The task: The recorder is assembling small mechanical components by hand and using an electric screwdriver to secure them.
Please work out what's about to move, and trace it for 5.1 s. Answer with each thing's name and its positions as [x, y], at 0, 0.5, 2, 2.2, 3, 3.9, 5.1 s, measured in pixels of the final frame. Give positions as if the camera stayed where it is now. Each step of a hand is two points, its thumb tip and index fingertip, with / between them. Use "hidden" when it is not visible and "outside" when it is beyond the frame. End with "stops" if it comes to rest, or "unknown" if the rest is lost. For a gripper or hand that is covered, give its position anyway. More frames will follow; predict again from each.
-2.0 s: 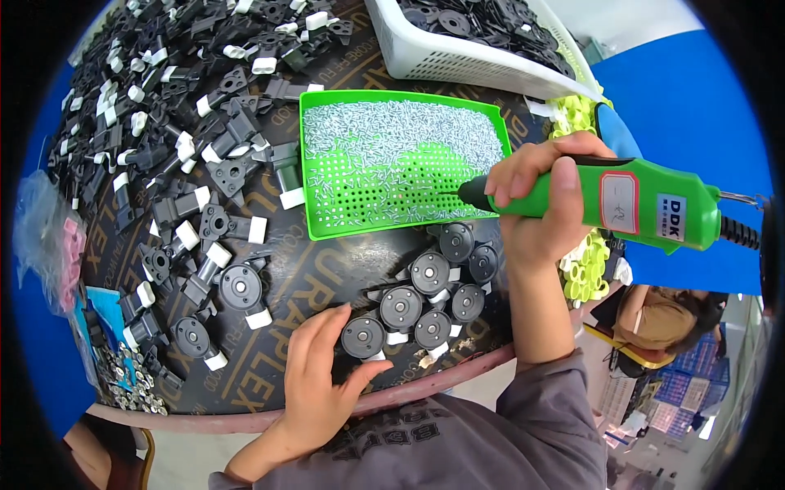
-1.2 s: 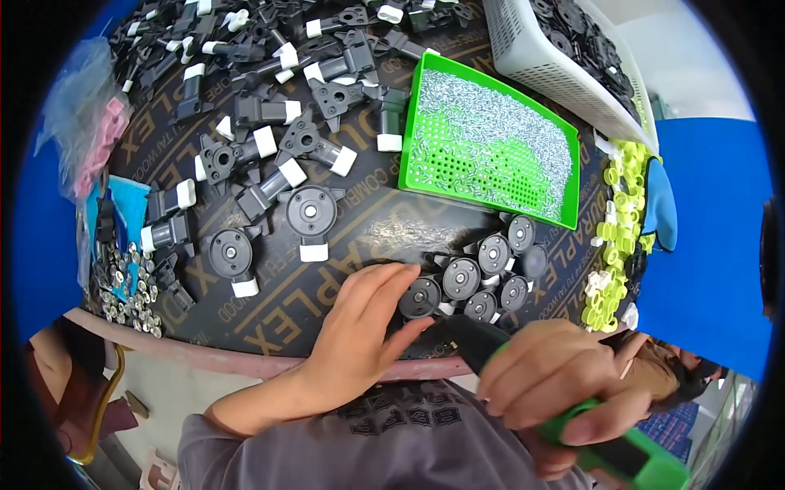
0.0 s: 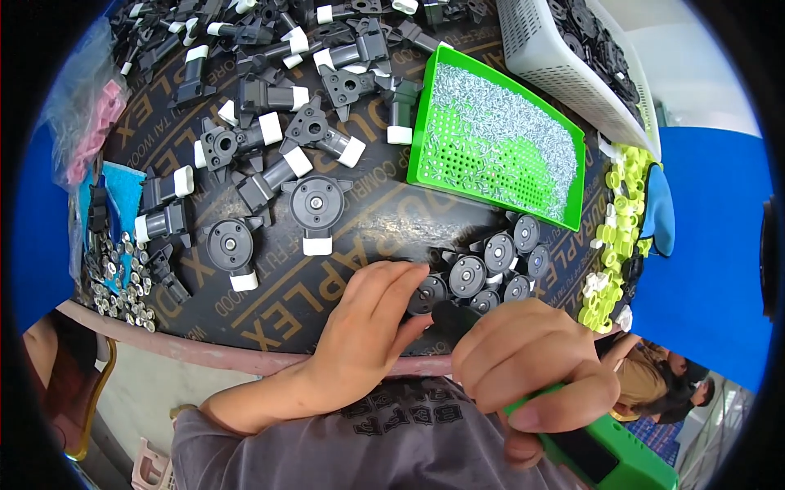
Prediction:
green electric screwdriver: [564, 423] [677, 256] [574, 437] [572, 431] [596, 420] [585, 425] [567, 426]
left hand: [421, 322]/[424, 269] [423, 344]/[413, 265] unknown
right hand: [500, 462]/[517, 419] [671, 235]/[673, 202] [515, 477]/[548, 429] [510, 475]/[543, 425] [543, 474]/[601, 430] [548, 485]/[594, 437] [512, 460]/[554, 415]

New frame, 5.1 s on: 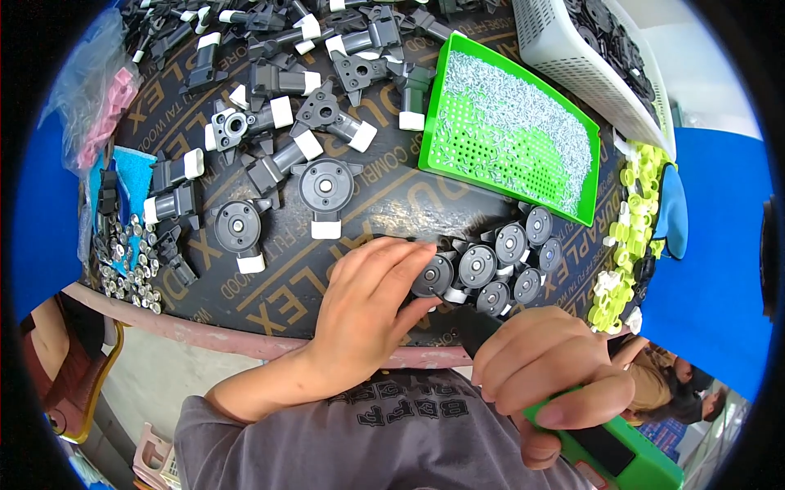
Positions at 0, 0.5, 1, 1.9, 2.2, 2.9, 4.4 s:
green electric screwdriver: [570, 423] [665, 381] [682, 249] [676, 239] [630, 398] [629, 363] [601, 401]
black round-plate assembly with white cap: [432, 276] [465, 292] stops
black round-plate assembly with white cap: [326, 186] [326, 186] [397, 235] [432, 260] [435, 261] [443, 262] [432, 257]
left hand: [423, 303]/[430, 248] [417, 298]/[408, 221] [377, 280]/[391, 219] [417, 287]/[435, 237] [425, 287]/[442, 236] [430, 286]/[446, 234] [421, 286]/[428, 227]
right hand: [512, 455]/[557, 410] [663, 416]/[697, 354] [670, 213]/[672, 190] [670, 214]/[675, 188] [598, 454]/[653, 389] [548, 389]/[593, 330] [559, 464]/[618, 408]

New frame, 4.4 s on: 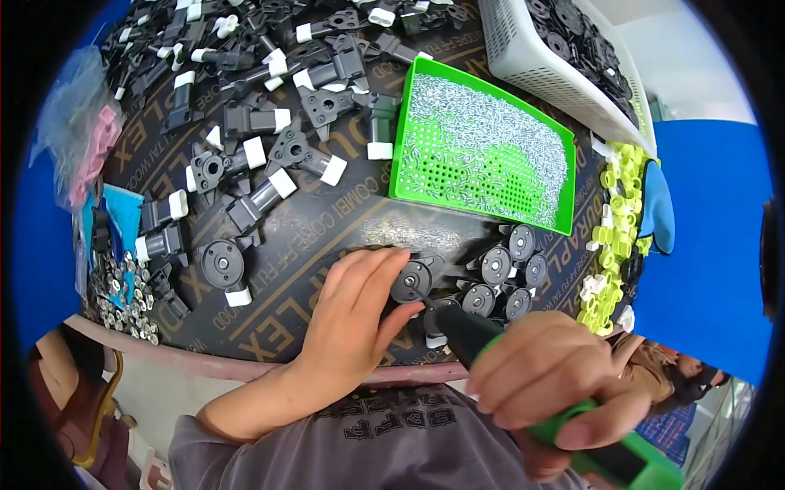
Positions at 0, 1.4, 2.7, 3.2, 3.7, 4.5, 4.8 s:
green electric screwdriver: [570, 423] [585, 413] [568, 414] [698, 300] [659, 228] [581, 436] [567, 428]
left hand: [403, 309]/[405, 253] [401, 304]/[405, 286] [410, 310]/[402, 258] [413, 316]/[398, 256] [401, 314]/[394, 255] [404, 311]/[406, 253] [409, 311]/[411, 254]
right hand: [532, 481]/[586, 431] [565, 475]/[605, 419] [495, 440]/[539, 381] [691, 295]/[706, 237] [636, 188]/[644, 175] [521, 468]/[574, 422] [506, 448]/[545, 412]

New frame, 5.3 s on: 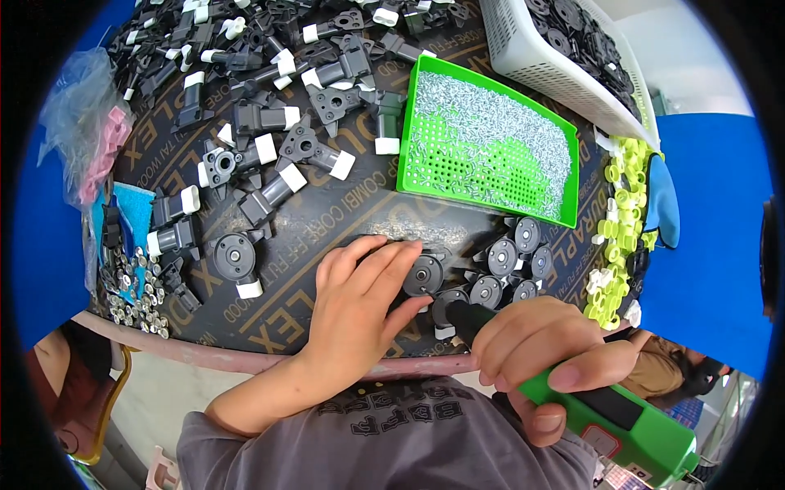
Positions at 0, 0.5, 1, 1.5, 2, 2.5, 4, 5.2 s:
green electric screwdriver: [583, 398] [564, 401] [697, 280] [657, 208] [654, 213] [578, 443] [656, 236] [536, 428]
black round-plate assembly with white cap: [422, 276] [426, 280] [441, 280] stops
black round-plate assembly with white cap: [234, 256] [234, 256] [232, 261] [383, 293] [391, 291] [395, 288] stops
left hand: [416, 301]/[417, 246] [424, 300]/[421, 251] [244, 283]/[230, 241] [373, 315]/[375, 278] [387, 316]/[384, 268] [394, 312]/[394, 264] [393, 317]/[387, 264] [394, 314]/[397, 262]
right hand: [521, 424]/[565, 377] [499, 411]/[543, 356] [678, 242]/[688, 220] [619, 156]/[633, 153] [625, 167]/[634, 157] [514, 464]/[568, 422] [612, 186]/[627, 169] [426, 419]/[462, 387]

